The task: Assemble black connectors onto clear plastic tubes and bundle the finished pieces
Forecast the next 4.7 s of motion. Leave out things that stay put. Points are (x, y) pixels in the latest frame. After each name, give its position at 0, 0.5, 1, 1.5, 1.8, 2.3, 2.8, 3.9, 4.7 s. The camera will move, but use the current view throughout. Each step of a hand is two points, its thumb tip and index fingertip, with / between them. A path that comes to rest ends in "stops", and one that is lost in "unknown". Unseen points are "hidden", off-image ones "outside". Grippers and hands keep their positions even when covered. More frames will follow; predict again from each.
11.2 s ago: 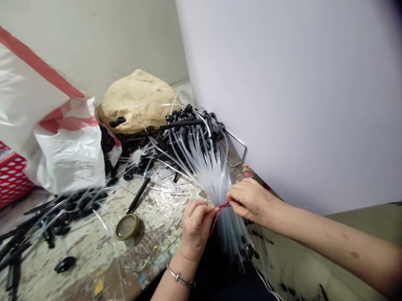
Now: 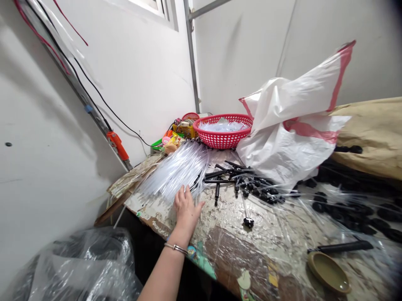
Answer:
black plastic stake: hidden hidden (188, 193) (191, 190) (193, 187) (199, 182) (220, 191) (224, 187) (231, 202)
left hand: (201, 202)/(190, 188) (194, 188)/(195, 187) (179, 179)/(180, 175) (182, 188)/(188, 189) (189, 190)/(188, 189) (200, 185)/(197, 186) (222, 197)/(218, 191) (229, 209)/(234, 196) (237, 206)/(224, 191)

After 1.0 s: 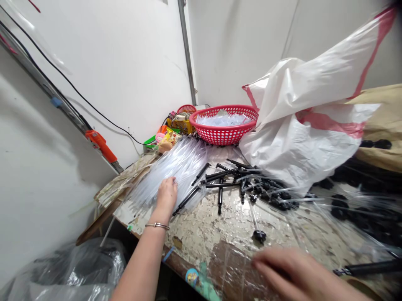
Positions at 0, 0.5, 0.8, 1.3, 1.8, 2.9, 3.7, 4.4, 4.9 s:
black plastic stake: (187, 199) (190, 195) (192, 192) (199, 187) (223, 197) (228, 191) (236, 209) (257, 247) (257, 247)
left hand: (175, 184)/(176, 179) (179, 194)/(186, 194) (187, 196)/(186, 194) (200, 191)/(197, 192) (226, 205)/(221, 197) (234, 220)/(240, 203) (244, 216)/(228, 197) (252, 249)/(237, 223) outside/(302, 269)

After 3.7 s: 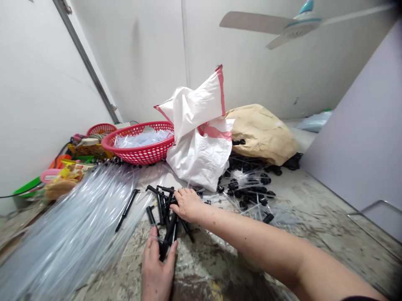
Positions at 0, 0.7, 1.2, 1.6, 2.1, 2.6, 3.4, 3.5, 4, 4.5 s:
black plastic stake: (168, 236) (188, 267) stops
small bunch of short clear tubes: hidden hidden hidden hidden (109, 267) (123, 263) (158, 278) stops
left hand: (173, 241)/(157, 227) (175, 281)/(160, 259) outside/(200, 282) outside outside outside outside outside outside outside
right hand: (170, 206)/(175, 196) (254, 188)/(251, 188) (265, 227)/(259, 228) (235, 293)/(223, 287) (121, 255)/(124, 245) (138, 247)/(136, 243) (170, 216)/(160, 212) (173, 200)/(172, 195) (179, 194)/(182, 190) (176, 183)/(180, 182)

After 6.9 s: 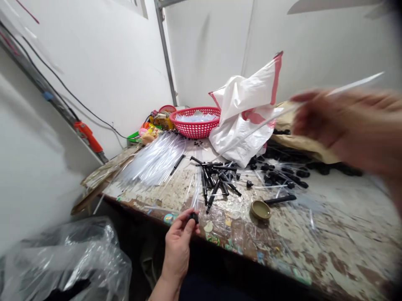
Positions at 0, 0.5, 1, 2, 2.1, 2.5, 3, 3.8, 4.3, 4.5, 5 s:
round black connector with short clear tube: (193, 218) (221, 230) (227, 238) (236, 234) (238, 234) (231, 233) (240, 237) (246, 242) (244, 246) (244, 247) (241, 248)
long clear plastic tube: (295, 105) hidden hidden (295, 219) (300, 228) (331, 264) (340, 263) (292, 266) (282, 267) (280, 268) (278, 269)
left hand: (193, 221)/(192, 211) (225, 236)/(222, 219) (231, 243)/(230, 230) (241, 241)/(238, 227) (243, 242)/(239, 227) (233, 237)/(229, 224) (241, 241)/(237, 229) (247, 245)/(245, 233) (245, 249)/(243, 236) (244, 250)/(243, 237) (241, 251)/(240, 238)

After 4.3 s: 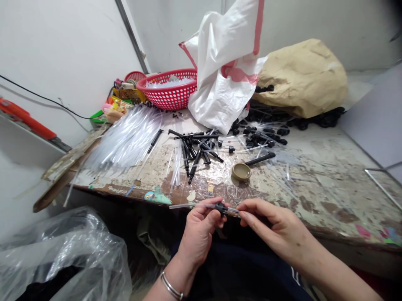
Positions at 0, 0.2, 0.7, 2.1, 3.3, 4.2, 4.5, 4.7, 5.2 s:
round black connector with short clear tube: (220, 208) (219, 209) (217, 210) (220, 221) (190, 224) (207, 223) (212, 223) (214, 222) (211, 212)
long clear plastic tube: (254, 219) (253, 221) (251, 222) (253, 234) (216, 230) (243, 233) (249, 230) (249, 227) (248, 219)
black stake with short clear tube: hidden hidden hidden hidden (204, 156) (297, 195) (295, 201) (292, 204) (284, 215)
left hand: (220, 210)/(220, 199) (219, 212)/(219, 200) (215, 213)/(217, 202) (222, 227)/(222, 211) (191, 220)/(195, 214) (208, 223)/(209, 213) (214, 224)/(213, 214) (216, 226)/(214, 215) (213, 216)/(210, 204)
right hand: (244, 215)/(236, 218) (241, 216)/(235, 219) (240, 218)/(234, 221) (236, 228)/(229, 238) (205, 168)/(199, 168) (265, 144)/(265, 144) (252, 169)/(251, 171) (252, 169)/(251, 172) (256, 180)/(251, 179)

